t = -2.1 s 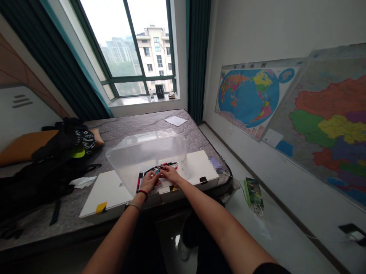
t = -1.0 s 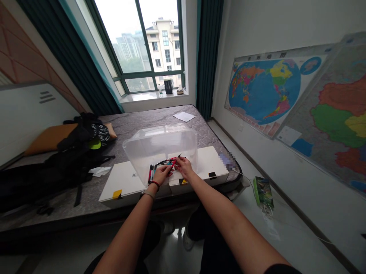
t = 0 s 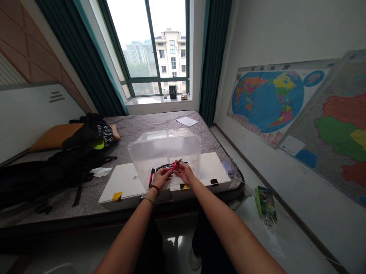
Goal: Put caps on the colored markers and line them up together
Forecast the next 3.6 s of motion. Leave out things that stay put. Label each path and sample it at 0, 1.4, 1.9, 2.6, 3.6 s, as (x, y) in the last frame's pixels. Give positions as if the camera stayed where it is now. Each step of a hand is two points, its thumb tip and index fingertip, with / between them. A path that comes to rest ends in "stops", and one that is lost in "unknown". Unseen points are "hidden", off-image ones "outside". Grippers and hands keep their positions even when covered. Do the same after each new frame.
left hand: (172, 171)/(171, 171) (171, 170)/(169, 169) (171, 170)/(170, 171) (164, 166)/(168, 169) (173, 173)/(173, 174)

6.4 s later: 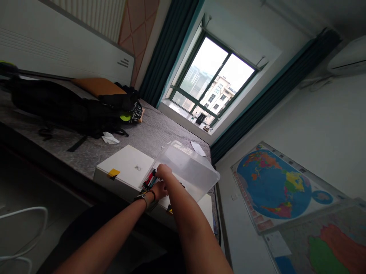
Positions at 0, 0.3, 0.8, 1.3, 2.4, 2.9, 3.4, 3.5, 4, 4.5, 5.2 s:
right hand: (156, 176)/(157, 175) (157, 176)/(159, 174) (158, 177)/(157, 175) (162, 171)/(160, 170) (159, 172)/(158, 173) (158, 174)/(157, 174) (176, 185)/(175, 183) (177, 188)/(176, 186) (179, 185)/(177, 184) (180, 188)/(178, 186) (182, 193)/(182, 191)

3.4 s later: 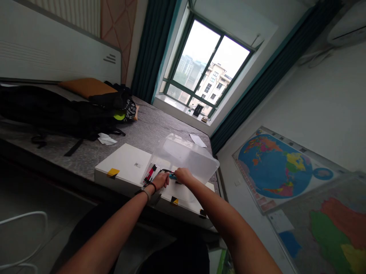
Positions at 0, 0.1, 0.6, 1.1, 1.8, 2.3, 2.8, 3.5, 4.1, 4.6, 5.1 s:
teal marker: (172, 177) (173, 177) (174, 177) (174, 178) (178, 180) (182, 182) (182, 183) (179, 182) stops
left hand: (170, 173)/(169, 184) (167, 170)/(168, 183) (166, 170)/(164, 180) (166, 170)/(164, 180) (180, 188)/(173, 193) (179, 180)/(181, 180) (182, 178)/(181, 179) (186, 174)/(183, 170) (174, 186)/(173, 183) (171, 178)/(172, 174) (169, 177)/(172, 176)
right hand: (177, 177)/(176, 175) (179, 180)/(178, 178) (180, 177)/(179, 176) (181, 180)/(180, 178) (185, 184)/(184, 183) (184, 187)/(183, 184) stops

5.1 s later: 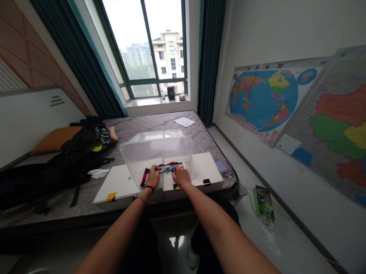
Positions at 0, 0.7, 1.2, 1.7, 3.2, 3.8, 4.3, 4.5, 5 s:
left hand: (158, 172)/(161, 170) (168, 172)/(169, 172) (168, 172)/(167, 172) (168, 171)/(168, 171) (169, 172)/(170, 170) (160, 165)/(165, 168) stops
right hand: (175, 172)/(176, 170) (175, 172)/(176, 170) (175, 172)/(176, 170) (172, 170)/(174, 169) (170, 172)/(171, 174) (174, 170)/(173, 167) (169, 169)/(169, 169) stops

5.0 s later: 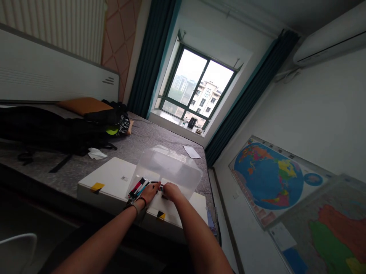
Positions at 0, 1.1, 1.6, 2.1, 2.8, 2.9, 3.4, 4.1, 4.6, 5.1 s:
teal marker: hidden (170, 194) (169, 195) (169, 196) (166, 194) (166, 194) (168, 195) (168, 195) (161, 192) (158, 190)
right hand: (166, 193)/(164, 193) (160, 195)/(160, 195) (160, 195)/(160, 194) (163, 194)/(163, 193) (161, 193)/(161, 196) (162, 192)/(160, 198) (165, 191)/(163, 196) stops

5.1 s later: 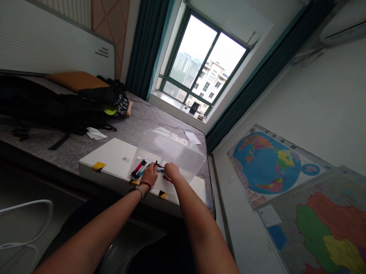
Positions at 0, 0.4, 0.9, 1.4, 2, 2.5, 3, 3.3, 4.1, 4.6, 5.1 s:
black and white marker: hidden hidden hidden hidden hidden (161, 167) (161, 168) (163, 163) (167, 160) (170, 157) (170, 159)

